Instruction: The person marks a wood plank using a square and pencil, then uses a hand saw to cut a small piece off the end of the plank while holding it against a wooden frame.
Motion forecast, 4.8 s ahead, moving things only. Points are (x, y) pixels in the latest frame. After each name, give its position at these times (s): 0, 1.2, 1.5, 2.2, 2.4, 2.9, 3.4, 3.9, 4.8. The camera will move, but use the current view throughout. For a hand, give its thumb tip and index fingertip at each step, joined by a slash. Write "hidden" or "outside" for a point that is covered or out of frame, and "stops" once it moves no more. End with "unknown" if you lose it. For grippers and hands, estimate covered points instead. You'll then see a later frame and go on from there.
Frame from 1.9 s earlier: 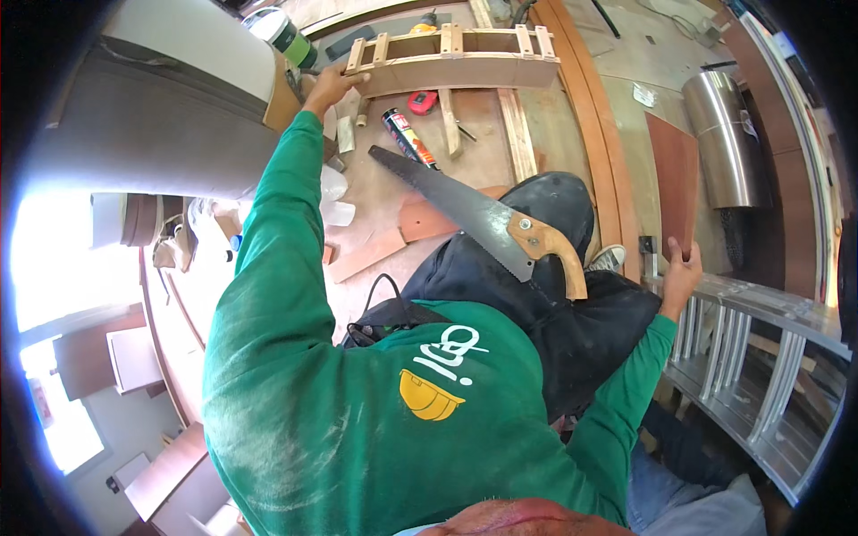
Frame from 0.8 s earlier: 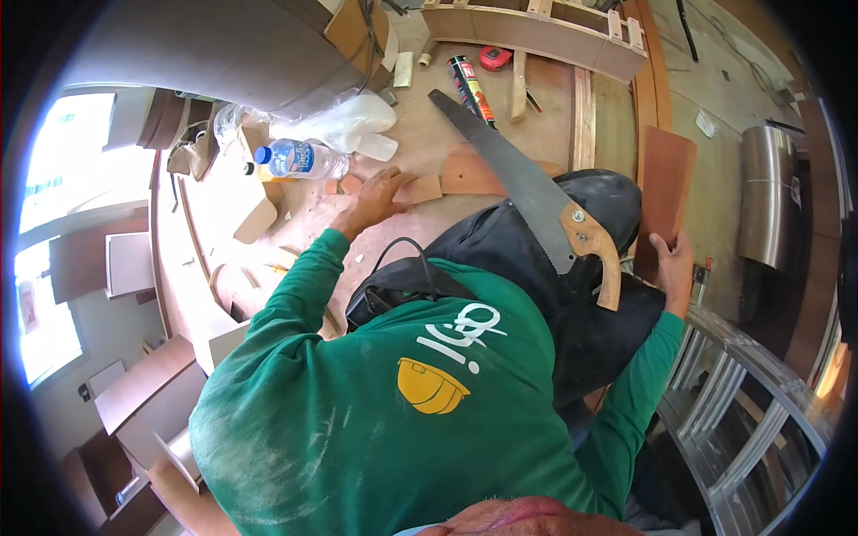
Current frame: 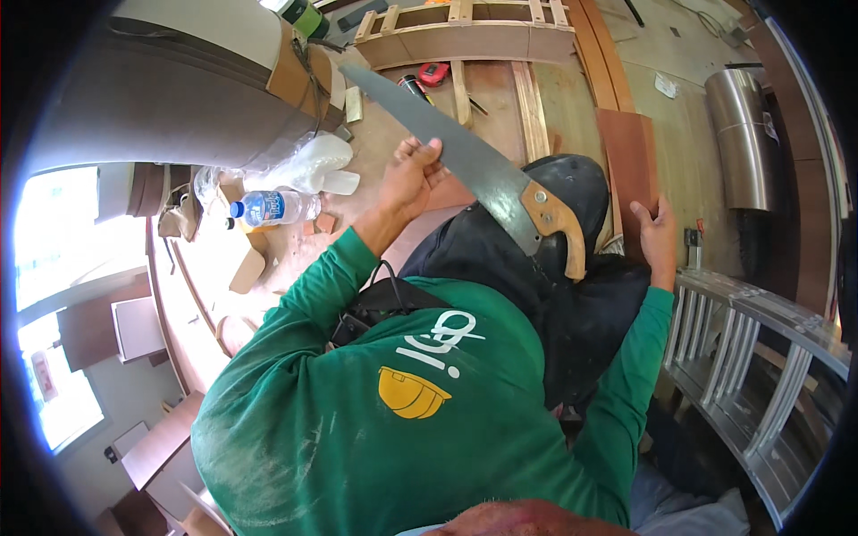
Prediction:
hand saw with wooden handle: (476, 167) (472, 97) stops
long reddish wood plank: (630, 181) (658, 176) (699, 212) (634, 281) (631, 270) (632, 273) (647, 274) (648, 272) (637, 256)
short reddish wood plank with holes: (452, 193) (475, 172) (510, 155) (539, 204) (542, 182) (552, 193) (562, 191) (563, 187) (574, 189)
left hand: (438, 142)/(427, 143) (469, 201)/(471, 152) (509, 213)/(512, 123) (521, 269)/(550, 226) (526, 271)/(551, 227) (530, 277)/(554, 227) (553, 270)/(576, 219) (554, 260)/(575, 211) (588, 237)/(610, 196)
right hand: (635, 201)/(641, 193) (662, 195)/(669, 187) (706, 236)/(714, 222) (621, 287)/(654, 276) (617, 276)/(651, 265) (621, 279)/(650, 262) (578, 262)/(596, 248) (577, 254)/(595, 241) (600, 239)/(614, 212)

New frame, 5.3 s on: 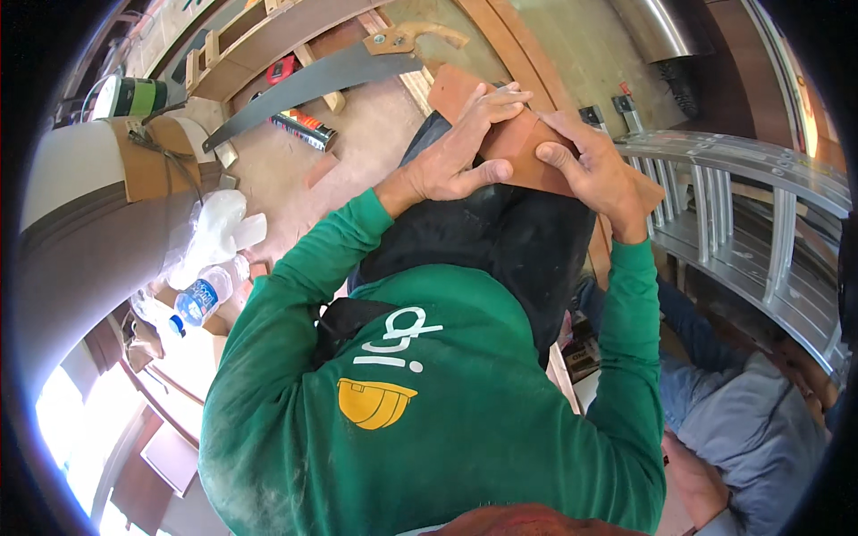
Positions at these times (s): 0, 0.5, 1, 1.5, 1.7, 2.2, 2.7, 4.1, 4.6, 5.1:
long reddish wood plank: (579, 166) (573, 160) (572, 153) (573, 154) (576, 156) (569, 154) (578, 152) (569, 145) stops
short reddish wood plank with holes: (477, 114) (480, 111) (481, 107) (483, 104) (483, 104) (481, 101) (487, 100) (493, 101) (497, 105) (496, 108)
left hand: (514, 178)/(523, 109) (511, 196)/(505, 143) (528, 185)/(513, 130) (530, 187)/(513, 128) (530, 188)/(521, 127) (525, 186)/(518, 120) (523, 182)/(526, 126) (523, 122)/(529, 79) (526, 128)/(530, 85) (527, 136)/(528, 87)
right hand: (536, 149)/(535, 115) (543, 133)/(543, 105) (553, 125)/(550, 100) (558, 128)/(555, 107) (560, 129)/(558, 110) (551, 131)/(548, 109) (552, 126)/(546, 100) (547, 116)/(534, 93) stops

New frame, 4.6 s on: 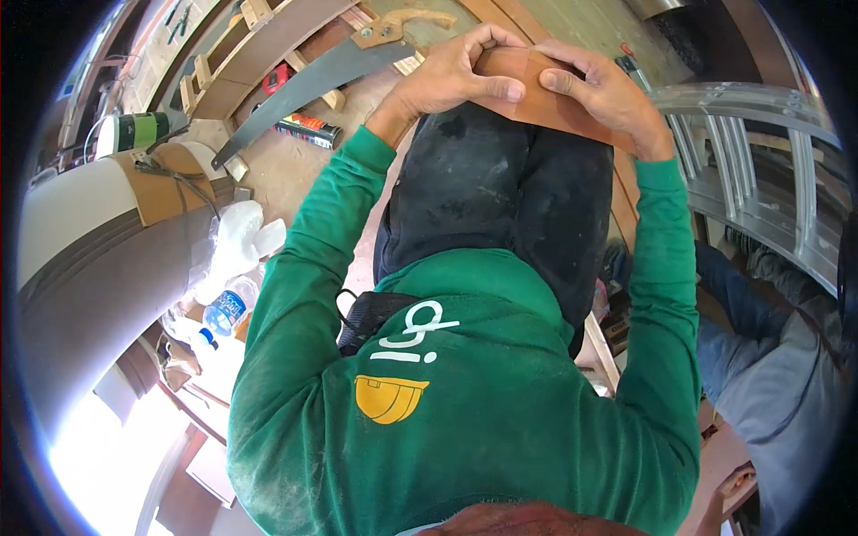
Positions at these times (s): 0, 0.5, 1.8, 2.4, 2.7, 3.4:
long reddish wood plank: (570, 107) (573, 109) (585, 113) (582, 106) (627, 121) (529, 125)
short reddish wood plank with holes: (493, 75) (492, 78) (491, 71) (482, 69) (375, 182) (315, 255)
left hand: (526, 92)/(523, 51) (529, 101)/(522, 53) (514, 96)/(514, 50) (513, 95)/(520, 52) (389, 159)/(408, 112) (356, 191)/(335, 164)
right hand: (540, 78)/(525, 56) (542, 81)/(530, 56) (531, 82)/(527, 67) (536, 82)/(526, 62) (599, 42)/(582, 24) (418, 102)/(434, 86)

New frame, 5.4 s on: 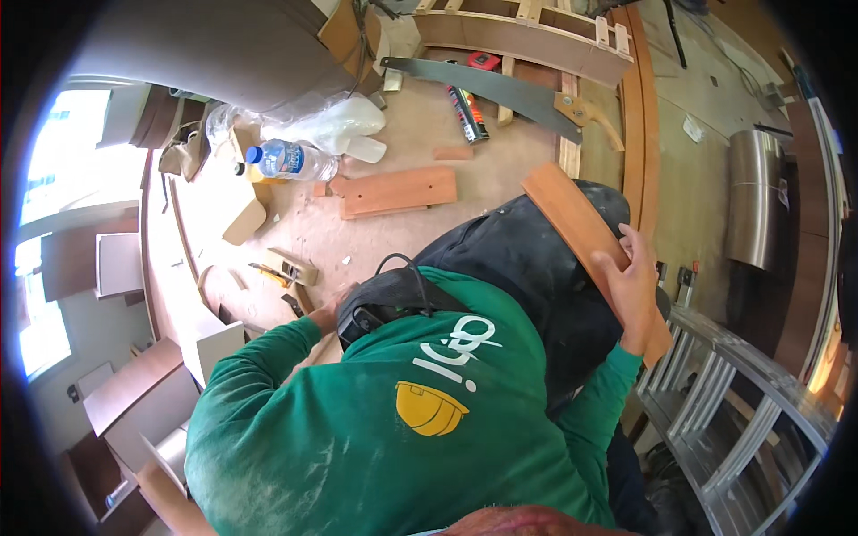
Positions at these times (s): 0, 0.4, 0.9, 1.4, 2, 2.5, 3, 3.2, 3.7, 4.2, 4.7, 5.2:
long reddish wood plank: (597, 255) (594, 248) (574, 231) (569, 218) stops
wooden miter box frame: (526, 36) (526, 36) (526, 36) (526, 36) (520, 32) outside (545, 7) (531, 23) (624, 26) (592, 32) (539, 36) (536, 38)
dark pencil: hidden hidden hidden hidden hidden outside outside (507, 9) (536, 32) (476, 20) (471, 91) (606, 135)
left hand: (367, 307)/(376, 299) (400, 191)/(399, 180) (430, 174)/(423, 157) (434, 178)/(425, 162) (434, 177)/(427, 163) (436, 178)/(429, 164) (436, 175)/(428, 161) (435, 172)/(427, 158) (507, 47)/(503, 37) (443, 54)/(442, 50) (441, 140)/(437, 134) (536, 163)/(544, 151)
right hand: (598, 254)/(625, 228) (584, 273)/(613, 226) (565, 263)/(592, 210) (563, 233)/(581, 195) (553, 54)/(560, 45) outside (591, 48)/(606, 45) (566, 54)/(580, 51) (667, 95)/(678, 90) (612, 76)/(625, 74) (553, 62)/(558, 56) (582, 169)/(596, 145)

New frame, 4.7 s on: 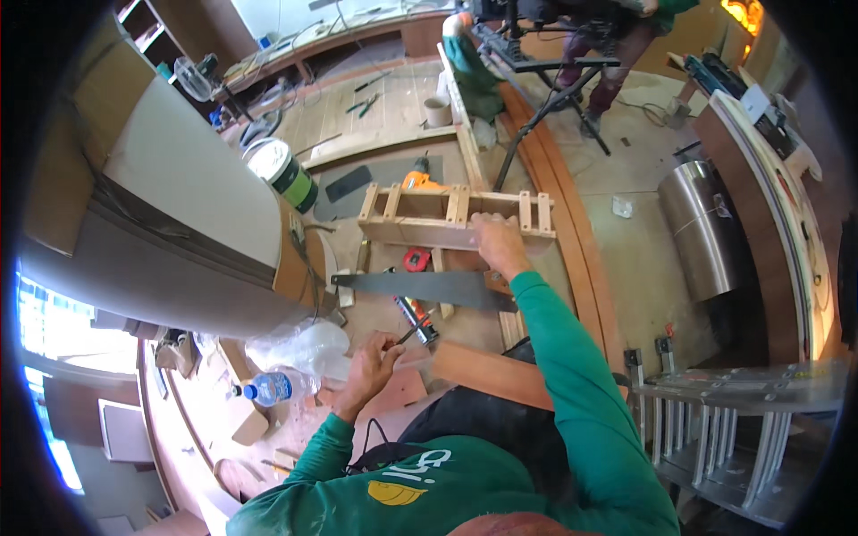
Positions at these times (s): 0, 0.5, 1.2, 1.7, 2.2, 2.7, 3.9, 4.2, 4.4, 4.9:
long reddish wood plank: (516, 381) (516, 381) (525, 372) (527, 375) (521, 374) (520, 367) (518, 368) (518, 368) (523, 363) (525, 364)
dark pencil: (405, 336) (503, 382) (597, 407) (586, 370) (569, 388) (568, 374) stops
left hand: (399, 349)/(394, 344) (479, 356)/(484, 342) (556, 398)/(560, 375) (562, 397)/(563, 378) (561, 403)/(559, 384) (560, 399)/(562, 379) (559, 401)/(561, 383) (558, 416)/(561, 398) (559, 522)/(563, 505) outside/(558, 533)
right hand: (474, 237)/(477, 229) (517, 350)/(523, 326) (595, 393)/(597, 381) (590, 347)/(595, 343) (566, 349)/(573, 344) (567, 344)/(572, 338) (566, 346)/(569, 338) (569, 344)/(573, 339) (571, 343)/(573, 347) (572, 347)/(575, 349)

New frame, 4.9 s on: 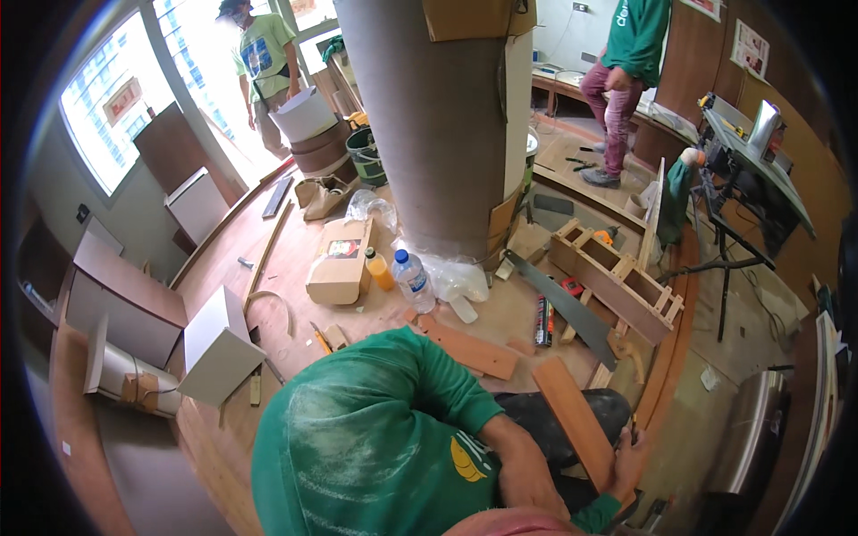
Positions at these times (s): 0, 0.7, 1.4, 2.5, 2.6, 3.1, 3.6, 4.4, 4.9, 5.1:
long reddish wood plank: (581, 422) (579, 421) (577, 423) (587, 438) (587, 438) (590, 439) (596, 441) (571, 437) stops
left hand: outside (522, 533)/(512, 533) (516, 318)/(515, 333) (425, 377)/(428, 348) (400, 367)/(401, 341) (346, 406)/(347, 384) (392, 407)/(387, 383) (402, 372)/(405, 352) (448, 374)/(457, 344) (453, 371)/(459, 342)

